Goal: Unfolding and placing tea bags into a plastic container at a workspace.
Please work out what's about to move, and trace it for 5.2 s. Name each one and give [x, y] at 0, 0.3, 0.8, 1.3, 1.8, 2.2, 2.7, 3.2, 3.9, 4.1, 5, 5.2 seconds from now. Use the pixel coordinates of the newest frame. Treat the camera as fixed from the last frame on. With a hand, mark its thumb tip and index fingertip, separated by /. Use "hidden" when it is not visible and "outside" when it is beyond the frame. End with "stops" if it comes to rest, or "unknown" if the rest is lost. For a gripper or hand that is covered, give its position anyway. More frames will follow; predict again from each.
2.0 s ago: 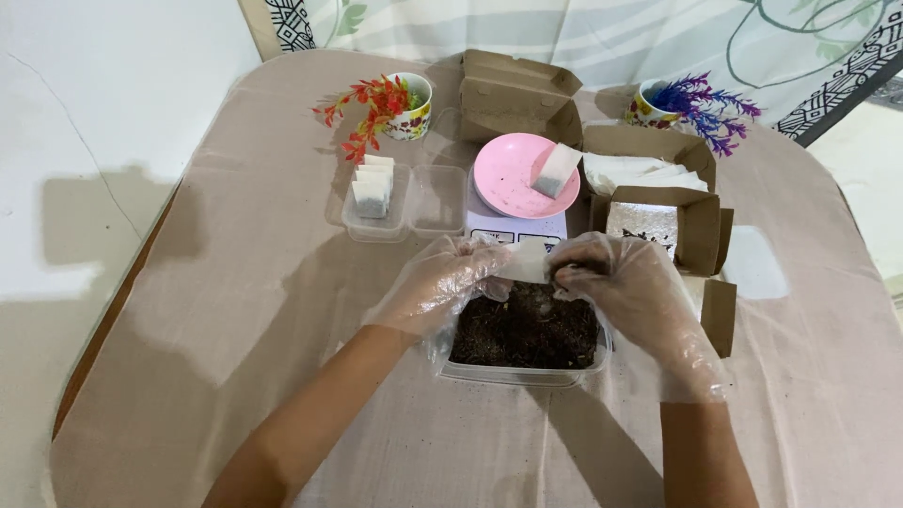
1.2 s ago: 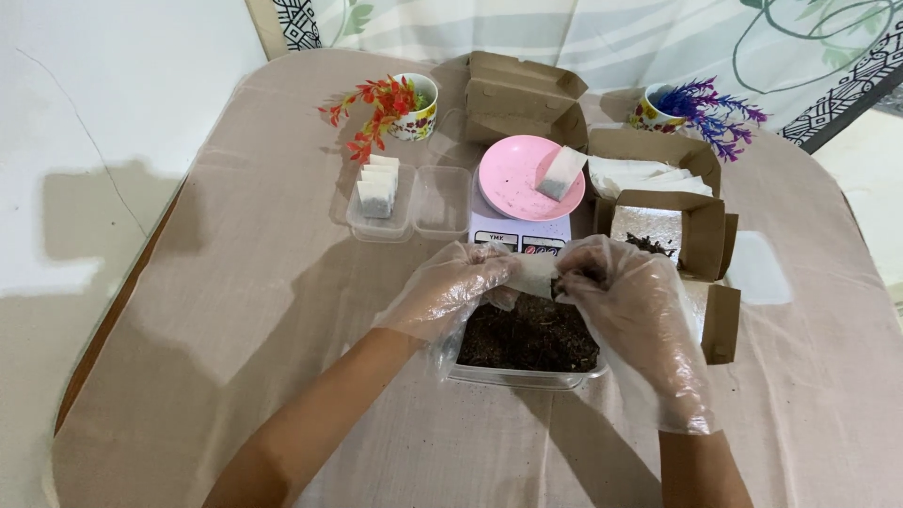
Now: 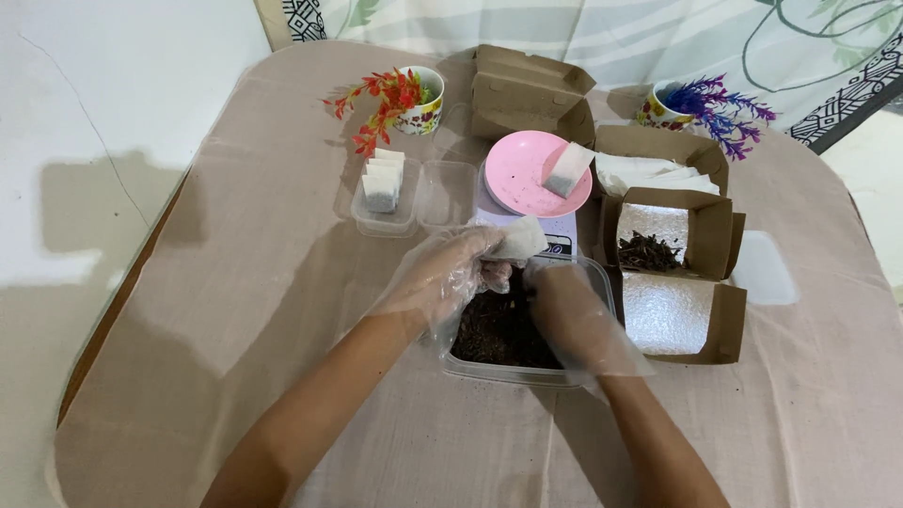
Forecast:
white tea bag: [521, 240] [519, 243] [535, 265] [536, 272] [526, 253] [526, 252] [524, 249] [523, 246] [520, 242] [521, 243] [512, 238] [515, 239]
left hand: [503, 235]/[506, 238] [504, 239]/[503, 254] [526, 254]/[512, 272] [531, 258]/[533, 272] [517, 248]/[519, 255] [505, 249]/[512, 256] [515, 244]/[513, 245] [507, 242]/[510, 242] [502, 238]/[504, 241] [501, 241]/[507, 242] [497, 236]/[504, 230] [504, 239]/[505, 235]
right hand: [540, 306]/[537, 300] [560, 286]/[555, 274] [564, 279]/[553, 269] [570, 282]/[557, 274] [572, 327]/[552, 325] [557, 306]/[551, 303] [537, 310]/[539, 305] [514, 314]/[524, 303] [505, 333]/[497, 324] [491, 341]/[500, 324] [529, 293]/[520, 295] [527, 302]/[533, 298]

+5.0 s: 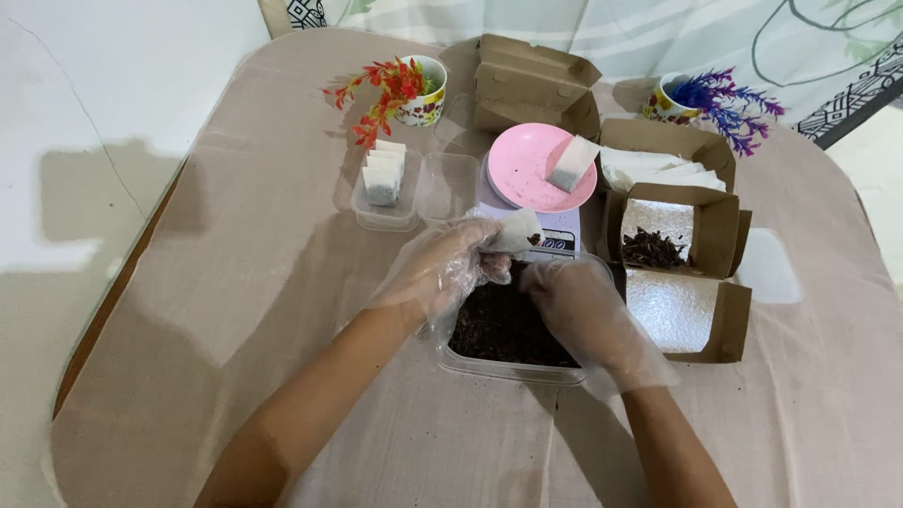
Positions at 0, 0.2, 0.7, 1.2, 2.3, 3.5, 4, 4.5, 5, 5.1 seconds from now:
white tea bag: [516, 231] [519, 232] [518, 233] [517, 232] [535, 267] [538, 265] [542, 259] [553, 261] [551, 249] [540, 252]
left hand: [501, 230]/[508, 223] [508, 233]/[509, 228] [504, 231]/[509, 228] [505, 228]/[510, 229] [525, 256]/[522, 272] [531, 255]/[529, 267] [520, 266]/[519, 265] [537, 289]/[529, 282] [546, 276]/[538, 263] [537, 262]/[528, 247]
right hand: [532, 288]/[523, 290] [530, 297]/[535, 293] [524, 297]/[524, 288] [535, 293]/[527, 289] [578, 281]/[551, 273] [582, 282]/[566, 273] [544, 284]/[539, 274] [562, 269]/[561, 268] [540, 274]/[546, 264] [531, 274]/[534, 258]

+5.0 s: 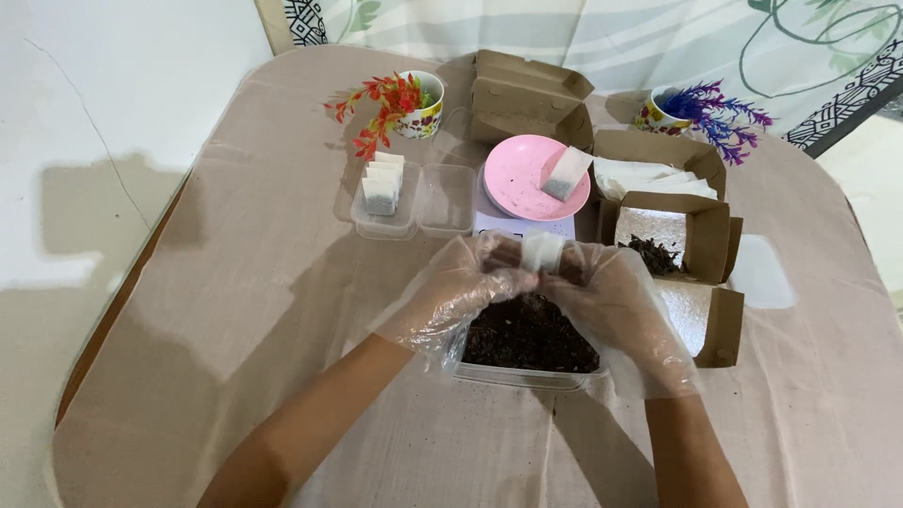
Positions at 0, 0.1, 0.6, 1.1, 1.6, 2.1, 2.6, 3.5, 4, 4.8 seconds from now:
white tea bag: [542, 255] [532, 259] [523, 252] [513, 254] [533, 277] [517, 267] [543, 240] [528, 245] [549, 240] [523, 239]
left hand: [537, 282]/[530, 269] [529, 268]/[520, 254] [511, 247]/[503, 241] [512, 246]/[502, 245] [516, 270]/[513, 275] [509, 252]/[517, 249] [508, 239]/[491, 228] [518, 255]/[507, 245] [530, 261]/[517, 244] [526, 267]/[536, 224]
right hand: [532, 280]/[538, 271] [523, 280]/[526, 265] [524, 301]/[527, 302] [536, 310]/[530, 315] [515, 299]/[521, 286] [509, 297]/[520, 296] [524, 259]/[524, 258] [543, 252]/[550, 242] [561, 240]/[574, 221] [523, 250]/[537, 239]

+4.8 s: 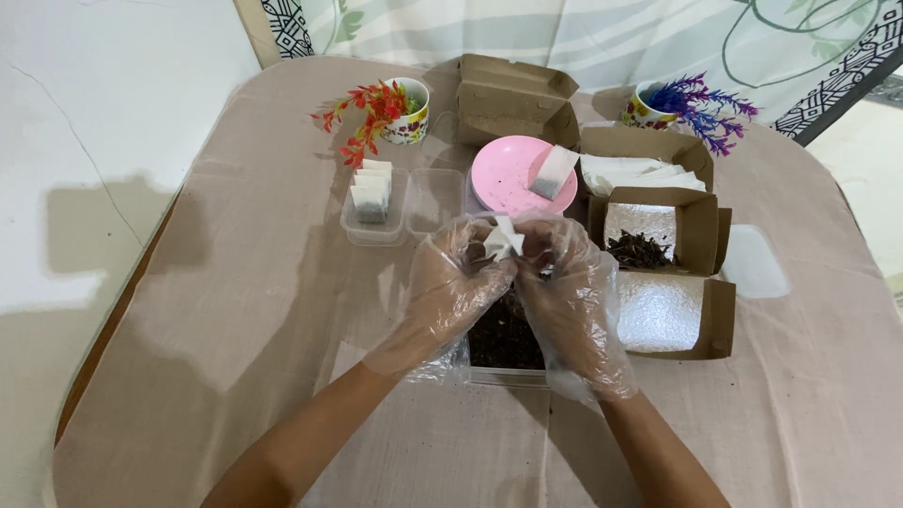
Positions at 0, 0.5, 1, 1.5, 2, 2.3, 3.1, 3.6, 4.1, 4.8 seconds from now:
white tea bag: [505, 238] [505, 218] [511, 230] [530, 246] [517, 254] [508, 253] [527, 260] [545, 266] [517, 274] [509, 160]
left hand: [509, 266]/[517, 223] [505, 252]/[497, 222] [509, 236]/[496, 232] [520, 243]/[512, 241] [509, 235]/[500, 230] [508, 231]/[501, 230] [526, 282]/[517, 260] [494, 262]/[495, 256] [518, 293]/[517, 279] [507, 285]/[505, 288]
right hand: [505, 250]/[519, 238] [508, 242]/[515, 245] [496, 251]/[506, 238] [477, 259]/[494, 243] [476, 277]/[484, 268] [482, 294]/[493, 279] [509, 269]/[519, 264] [536, 269]/[548, 269] [501, 282]/[509, 281] [513, 148]/[516, 148]

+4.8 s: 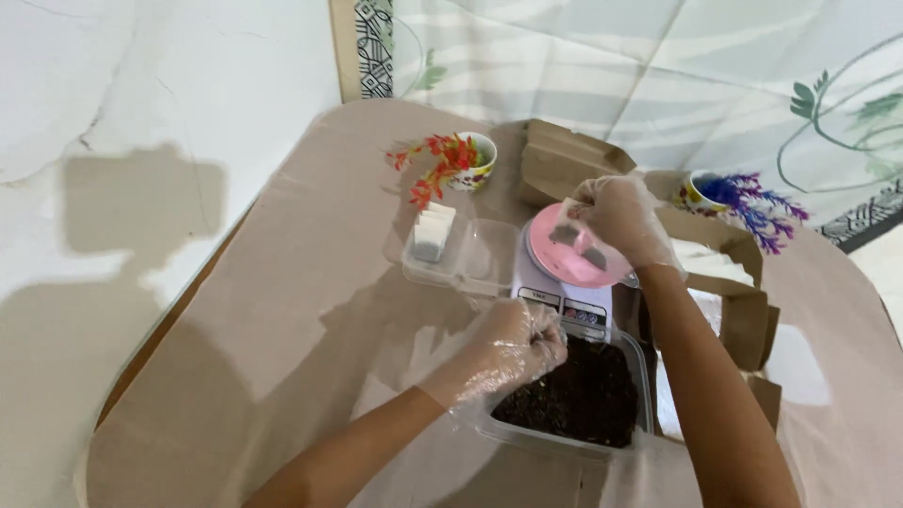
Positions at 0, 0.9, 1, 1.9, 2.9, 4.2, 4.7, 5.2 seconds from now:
white tea bag: [600, 254] [608, 246] [604, 243] [576, 322] [576, 330] [589, 337] [586, 338] [583, 328]
left hand: [559, 347]/[556, 349] [552, 349]/[548, 354] [554, 345]/[552, 350] [569, 316]/[561, 308] [575, 296]/[563, 316] [579, 310]/[586, 307] [589, 322]/[579, 306] [580, 315]/[572, 302]
right hand: [577, 214]/[579, 214] [623, 231]/[621, 228] [624, 227]/[623, 224] [585, 312]/[589, 293] [580, 295]/[577, 296] [582, 309]/[577, 316] [576, 312]/[579, 313] [582, 309]/[585, 308]

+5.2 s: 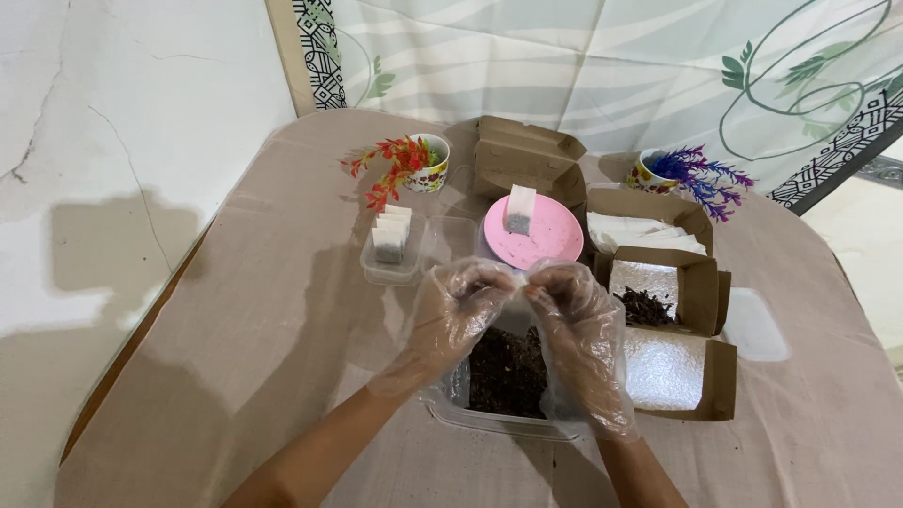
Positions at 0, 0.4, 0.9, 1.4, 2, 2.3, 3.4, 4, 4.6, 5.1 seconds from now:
white tea bag: [515, 302] [515, 305] [511, 309] [512, 314] [516, 312] [521, 320] [510, 275] [385, 237] [388, 254] [388, 254]
left hand: [517, 292]/[510, 281] [523, 306]/[519, 277] [517, 303]/[512, 290] [513, 299]/[510, 290] [535, 330]/[524, 321] [526, 337]/[524, 323] [512, 373]/[506, 373] [510, 403]/[502, 390] [503, 362]/[504, 370] [500, 342]/[517, 347]
right hand: [520, 286]/[523, 285] [508, 295]/[518, 287] [522, 295]/[521, 294] [519, 292]/[533, 307] [522, 311]/[536, 320] [516, 314]/[534, 312] [511, 260]/[514, 273] [405, 238]/[410, 245] [442, 223]/[438, 230] [569, 337]/[550, 342]

